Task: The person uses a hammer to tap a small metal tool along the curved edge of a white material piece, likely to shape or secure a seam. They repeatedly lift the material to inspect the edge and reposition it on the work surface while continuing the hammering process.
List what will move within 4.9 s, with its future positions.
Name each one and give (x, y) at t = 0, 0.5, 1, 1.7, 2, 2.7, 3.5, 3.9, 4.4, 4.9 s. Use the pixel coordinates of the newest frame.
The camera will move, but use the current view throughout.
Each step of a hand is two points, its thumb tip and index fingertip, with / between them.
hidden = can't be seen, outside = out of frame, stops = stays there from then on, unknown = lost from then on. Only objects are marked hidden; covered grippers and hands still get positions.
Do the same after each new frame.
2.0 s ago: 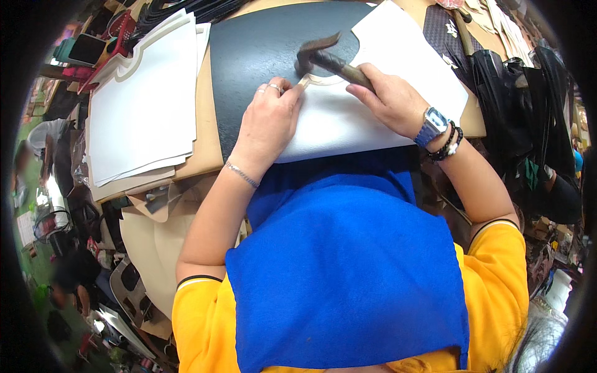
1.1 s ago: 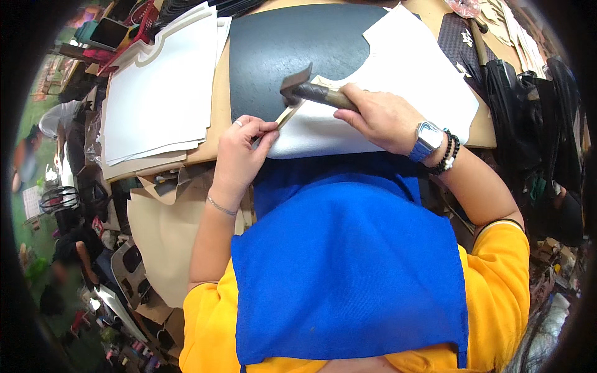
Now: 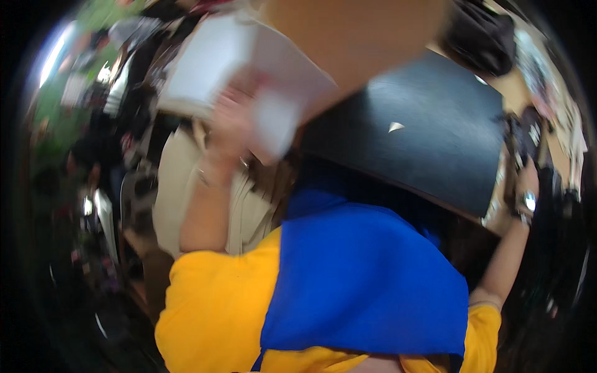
white leather panel with curved notch: (303, 61) (190, 190) (206, 182) stops
white leather panel with curved notch: (205, 65) (205, 65) (244, 59) (347, 28) (403, 100) (408, 126) (401, 123) (403, 122) (443, 171) (439, 182)
small black thread snips: hidden hidden (477, 163) (398, 129) (466, 156) (457, 159) (455, 156) (456, 164) (499, 148) (461, 139)
small white triangular scrap: (396, 126) (396, 126) (396, 126) (393, 128) (462, 146) hidden hidden hidden hidden hidden
left hand: (257, 92)/(256, 62) (159, 238)/(163, 241) (288, 61)/(272, 42) (322, 38)/(329, 39) (374, 155)/(388, 133) (372, 208)/(401, 186) (371, 211)/(400, 187) (372, 213)/(400, 184) (408, 234)/(426, 205) (431, 117)/(429, 108)
right hand: (527, 166)/(528, 156) (526, 149)/(528, 137) (469, 165)/(475, 152) (395, 135)/(399, 120) (464, 158)/(470, 155) (457, 147)/(446, 165) (454, 144)/(449, 168) (453, 148)/(440, 165) (485, 140)/(497, 136) (453, 135)/(457, 133)

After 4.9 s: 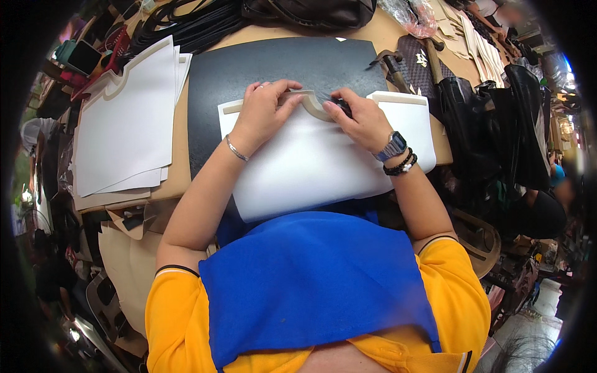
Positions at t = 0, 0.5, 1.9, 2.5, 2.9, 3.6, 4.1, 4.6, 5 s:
white leather panel with curved notch: (322, 159) (319, 155) (249, 117) (248, 122) (248, 126) (248, 128) (247, 120) (251, 118) (247, 115)
small black thread snips: (340, 104) (324, 99) (322, 76) (397, 126) (334, 129) (334, 123) (334, 92) (334, 89) (327, 89)
left hand: (300, 100)/(296, 93) (298, 95)/(299, 97) (320, 161)/(320, 112) (295, 198)/(328, 163) (296, 212)/(326, 175) (298, 213)/(326, 174) (298, 212)/(323, 174) stops
right hand: (328, 105)/(334, 100) (315, 99)/(321, 99) (326, 80)/(320, 70) (386, 136)/(386, 124) (336, 134)/(334, 123) (337, 126)/(338, 118) (334, 97)/(338, 87) (336, 91)/(340, 87) (329, 95)/(331, 85)

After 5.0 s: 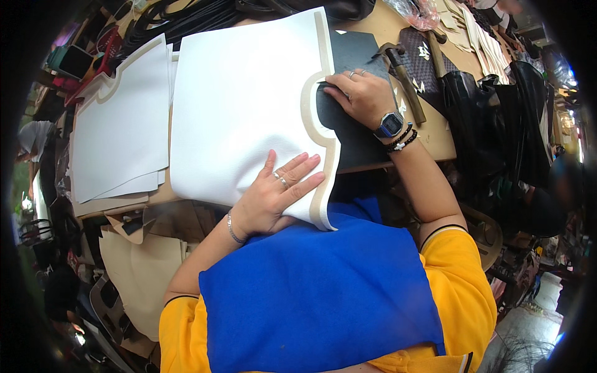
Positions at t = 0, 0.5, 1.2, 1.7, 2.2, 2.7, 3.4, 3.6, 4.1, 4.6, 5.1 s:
hammer with wooden handle: (404, 80) (404, 80) (404, 80) (405, 68) (382, 81) (368, 60) (363, 64) (351, 70) (346, 73) (347, 81) (347, 78)
white leather panel with curved notch: (244, 114) (245, 118) (258, 121) (311, 130) (317, 128) (322, 130) (313, 137) (317, 139) (314, 144) (305, 142) (309, 134)
left hand: (301, 211)/(322, 175) (307, 212)/(323, 176) (277, 156)/(265, 95) (308, 172)/(291, 115) (334, 65)/(323, 60) (335, 65)/(334, 60) (308, 78)/(313, 71) (302, 82)/(305, 75) (297, 115)/(288, 93) (301, 111)/(279, 103) (306, 84)/(298, 78)
right hand: (330, 90)/(332, 80) (336, 95)/(337, 85) (403, 70)/(417, 61) (402, 89)/(403, 88) (382, 102)/(391, 105) (373, 78)/(387, 80) (363, 84)/(373, 82) (355, 90)/(367, 90) (346, 94)/(359, 94) (355, 103)/(365, 104) (354, 100)/(366, 100)

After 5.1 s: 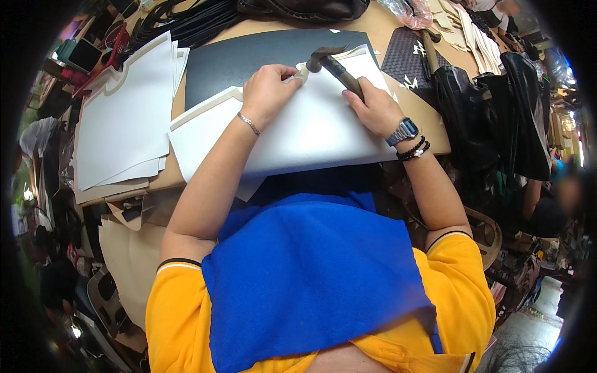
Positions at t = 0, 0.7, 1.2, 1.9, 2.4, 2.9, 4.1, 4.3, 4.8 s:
hammer with wooden handle: (340, 73) (335, 70) (327, 66) (332, 71) (331, 74) (339, 82) (329, 116) (331, 117) (325, 119)
white leather panel with curved notch: (303, 126) (304, 130) (302, 129) (300, 133) (300, 130) (333, 127) (326, 137) (324, 141) (322, 141)
left hand: (300, 79)/(293, 74) (300, 82)/(297, 80) (298, 88)/(290, 83) (291, 98)/(290, 95) (284, 103)/(278, 100) (302, 112)/(297, 106) (281, 129)/(283, 121) (282, 126)/(282, 120) (275, 130)/(273, 125)
right hand: (346, 93)/(358, 94) (345, 90)/(356, 88) (335, 85)/(347, 81) (339, 91)/(351, 86) (336, 96)/(346, 90) (348, 102)/(357, 99) (339, 139)/(352, 131) (342, 141)/(354, 134) (336, 141)/(347, 133)

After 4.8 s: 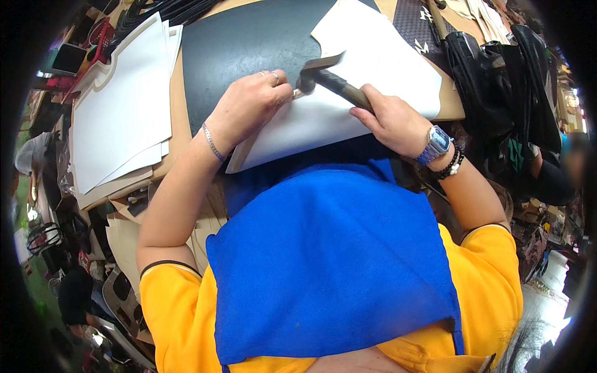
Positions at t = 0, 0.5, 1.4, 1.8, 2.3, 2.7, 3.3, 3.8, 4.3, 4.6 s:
hammer with wooden handle: (338, 85) (335, 82) (327, 71) (309, 63) (299, 83) (283, 98) (275, 113) (405, 36) stops
white leather panel with curved notch: (338, 107) (331, 107) (328, 102) (326, 99) (317, 102) (317, 99) (336, 87) (264, 88) (93, 245) (160, 280)
left hand: (286, 99)/(283, 94) (274, 98)/(279, 95) (271, 101)/(261, 84) (264, 104)/(271, 85) (249, 126)/(253, 106) (241, 140)/(240, 126) (234, 143)/(231, 139) (330, 127)/(329, 90) (81, 314)/(74, 295) (178, 308)/(178, 303)
right hand: (354, 106)/(364, 97) (348, 109)/(358, 101) (340, 95)/(353, 90) (323, 87)/(332, 77) (314, 105)/(321, 91) (305, 120)/(314, 101) (297, 124)/(304, 106) (417, 24)/(420, 24) (429, 29)/(434, 26) (425, 17)/(429, 14)

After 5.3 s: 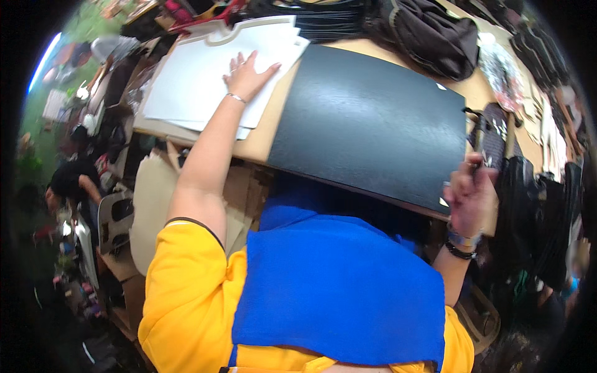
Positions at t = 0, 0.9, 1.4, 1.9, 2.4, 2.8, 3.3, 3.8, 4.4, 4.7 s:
white leather panel with curved notch: (213, 76) (233, 41) (372, 138) (353, 133) (346, 131) (346, 130) (397, 162) (399, 169) (394, 165) (392, 164)
small black thread snips: (474, 170) (429, 167) (453, 218) (424, 155) (420, 153) (421, 147) (485, 154) (425, 133) (410, 121) hidden
left hand: (278, 67)/(254, 53) (223, 33)/(240, 39) (349, 195)/(367, 179) (338, 210)/(361, 194) (340, 213)/(362, 195) (342, 214)/(362, 196) (358, 230)/(378, 188) (389, 121)/(387, 110) (391, 112)/(390, 113) (391, 112)/(390, 113)
right hand: (489, 166)/(466, 153) (431, 171)/(433, 148) (461, 190)/(444, 194) (420, 142)/(414, 160) (415, 139)/(408, 160) (419, 134)/(406, 152) (472, 153)/(485, 147) (418, 130)/(423, 131) (405, 122)/(406, 126) (406, 119)/(405, 124)

